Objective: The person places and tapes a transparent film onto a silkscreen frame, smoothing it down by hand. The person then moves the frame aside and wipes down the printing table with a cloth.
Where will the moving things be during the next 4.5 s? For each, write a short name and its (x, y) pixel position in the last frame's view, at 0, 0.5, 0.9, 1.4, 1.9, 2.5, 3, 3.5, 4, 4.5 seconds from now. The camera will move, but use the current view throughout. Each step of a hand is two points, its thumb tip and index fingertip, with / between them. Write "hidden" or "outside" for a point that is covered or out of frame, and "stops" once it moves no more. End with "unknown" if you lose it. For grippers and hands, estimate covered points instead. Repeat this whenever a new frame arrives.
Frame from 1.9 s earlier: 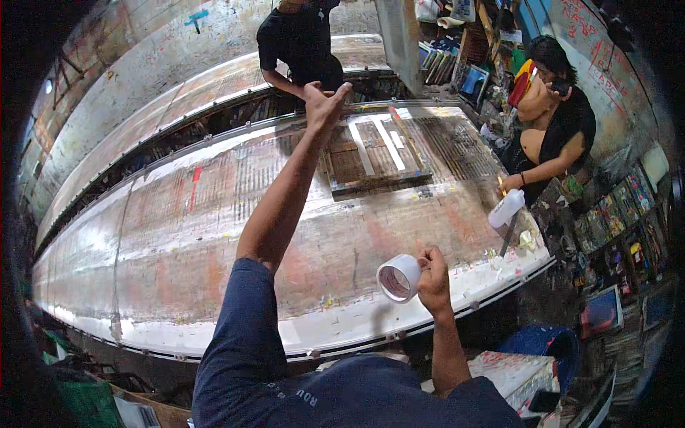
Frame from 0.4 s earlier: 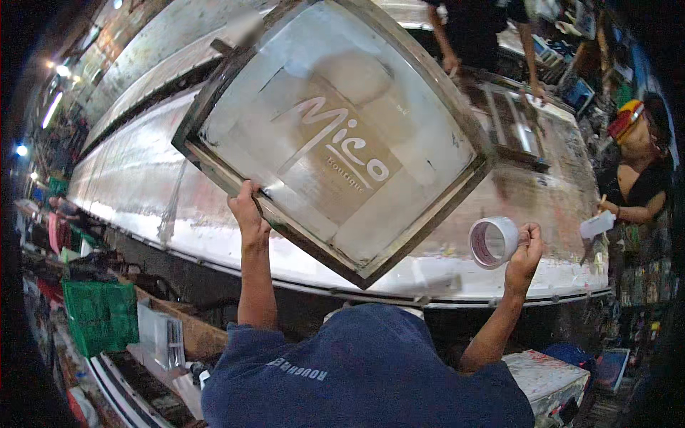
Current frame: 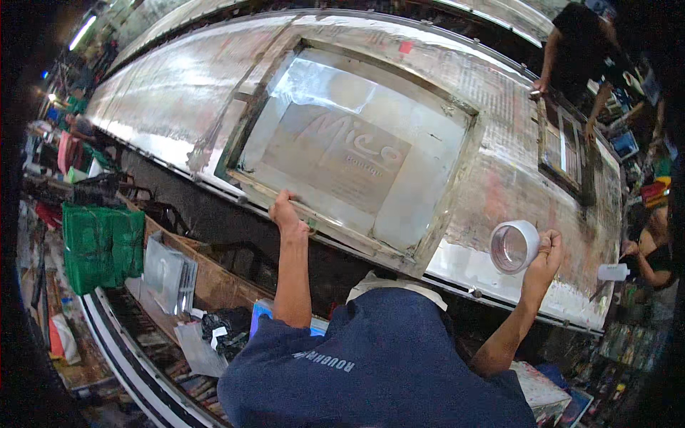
wooden silkscreen frame with Mico logo: (348, 150) (303, 161) (299, 164) (298, 159) (298, 155) (318, 131) (375, 178) (376, 203) stops
roll of clear tape: (515, 247) (480, 236) (455, 245) (466, 247) (465, 251) (469, 247) (490, 265) (448, 236) (381, 224) (387, 205)
left hand: (286, 190)/(291, 195) (252, 185)/(250, 188) (252, 186)/(249, 188) (252, 186)/(246, 185) (249, 179)/(243, 176) (252, 162)/(249, 161) (331, 209)/(327, 213) (338, 240)/(338, 244) (382, 227)/(372, 223) (377, 201)/(374, 201)
right hand: (546, 234)/(540, 239) (508, 218)/(502, 225) (474, 231)/(474, 229) (479, 237)/(480, 237) (474, 238)/(479, 240) (486, 238)/(488, 241) (510, 255)/(510, 257) (460, 222)/(464, 224) (388, 220)/(394, 216) (392, 203)/(393, 187)

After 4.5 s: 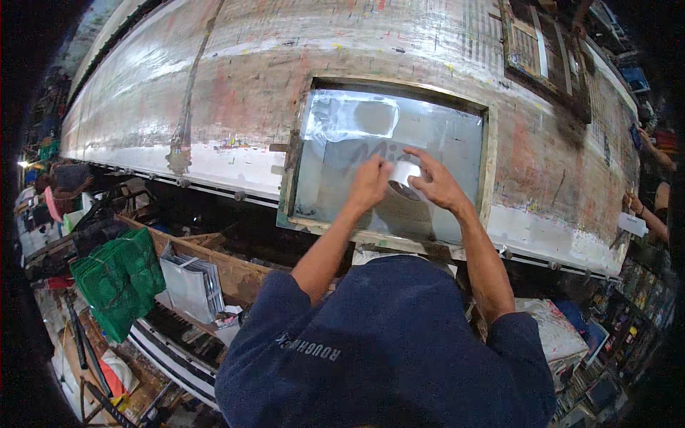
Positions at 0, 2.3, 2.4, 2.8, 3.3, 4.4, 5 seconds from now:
roll of clear tape: (405, 177) (553, 409) (622, 273) (514, 227) (506, 232) stops
strip of clear tape: hidden hidden hidden (311, 314) hidden (386, 151) (387, 151)
right hand: (410, 175)/(409, 153) (597, 389)/(600, 408) (614, 277)/(627, 286) (503, 218)/(521, 215) (482, 264)/(478, 263) (457, 157)/(464, 165) (455, 154)/(462, 163)

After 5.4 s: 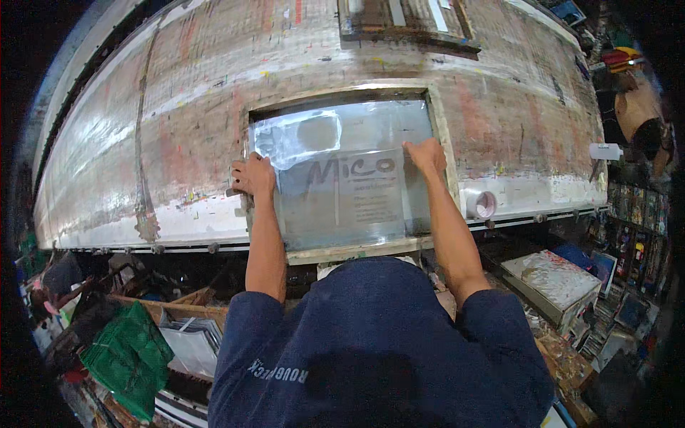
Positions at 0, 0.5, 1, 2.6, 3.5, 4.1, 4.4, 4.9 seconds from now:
strip of clear tape: (337, 158) (344, 158) (347, 157) (349, 166) (351, 164) stops
right hand: (408, 143)/(422, 150) (397, 139)/(427, 137) (404, 137)/(419, 136) (418, 167)/(423, 153) (397, 173)/(397, 145) (387, 165)/(388, 146) (341, 174)/(347, 153) (317, 185)/(323, 150)

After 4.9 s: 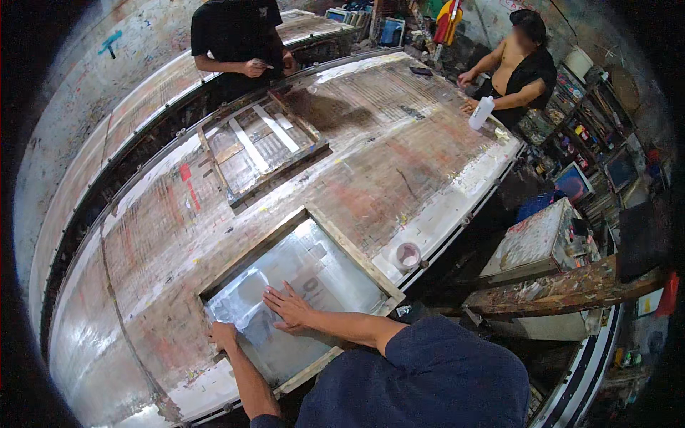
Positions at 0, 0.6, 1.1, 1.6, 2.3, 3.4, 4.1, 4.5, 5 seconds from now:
left hand: (226, 328)/(220, 327) (227, 321)/(207, 324) (240, 321)/(209, 330) (230, 324)/(207, 329) stops
right hand: (276, 327)/(265, 300) (271, 349)/(257, 322) (281, 322)/(277, 293) unknown

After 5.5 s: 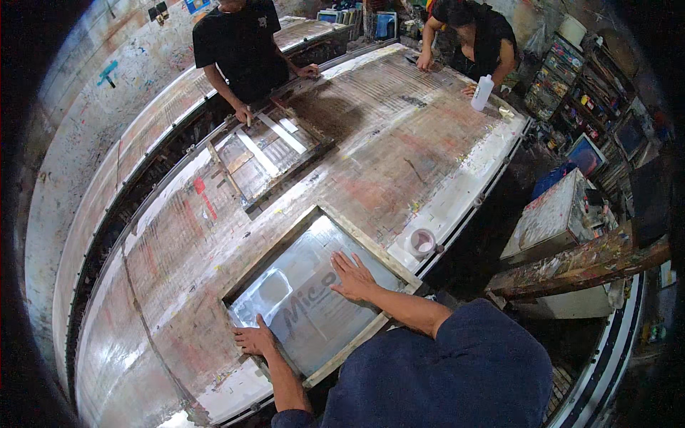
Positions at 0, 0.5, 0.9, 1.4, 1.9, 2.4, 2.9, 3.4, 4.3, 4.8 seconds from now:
roll of clear tape: (422, 242) (422, 242) (422, 242) (422, 242) (422, 242) (420, 239) (396, 238) (335, 308) (333, 315) (329, 315)
left hand: (256, 316)/(231, 331) (253, 323)/(230, 331) (281, 308)/(262, 301) (288, 318)/(267, 312) (283, 324)/(260, 325) (283, 323)/(255, 329) (283, 326)/(258, 332) (298, 299)/(317, 298) (314, 315)/(316, 315) (302, 325)/(303, 326)

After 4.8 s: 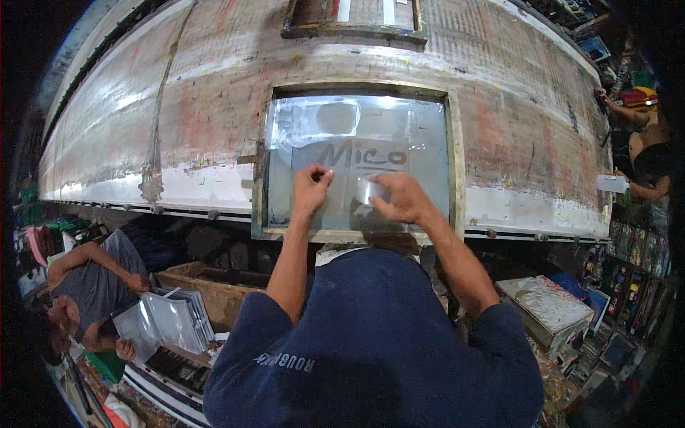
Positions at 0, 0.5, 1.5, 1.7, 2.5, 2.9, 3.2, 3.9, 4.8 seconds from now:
roll of clear tape: (371, 190) (441, 162) (559, 229) (569, 369) (610, 243) (491, 210) (482, 211) stops
strip of clear tape: (342, 184) (359, 158) (310, 216) (275, 364) (127, 286) (140, 295) (141, 303) (356, 163) (354, 162)
left hand: (332, 173)/(331, 175) (284, 150)/(279, 153) (114, 171)/(112, 168) (74, 211)/(72, 205) (69, 216)/(65, 211) (97, 209)/(87, 215) (86, 232)/(80, 227) (283, 151)/(277, 153) (283, 150)/(279, 153)
right hand: (376, 201)/(373, 180) (434, 161)/(441, 153) (517, 276)/(537, 279) (537, 408)/outside (604, 253)/(613, 252) (477, 198)/(493, 189) (457, 341)/(500, 308) (426, 161)/(430, 168) (424, 157)/(431, 164)

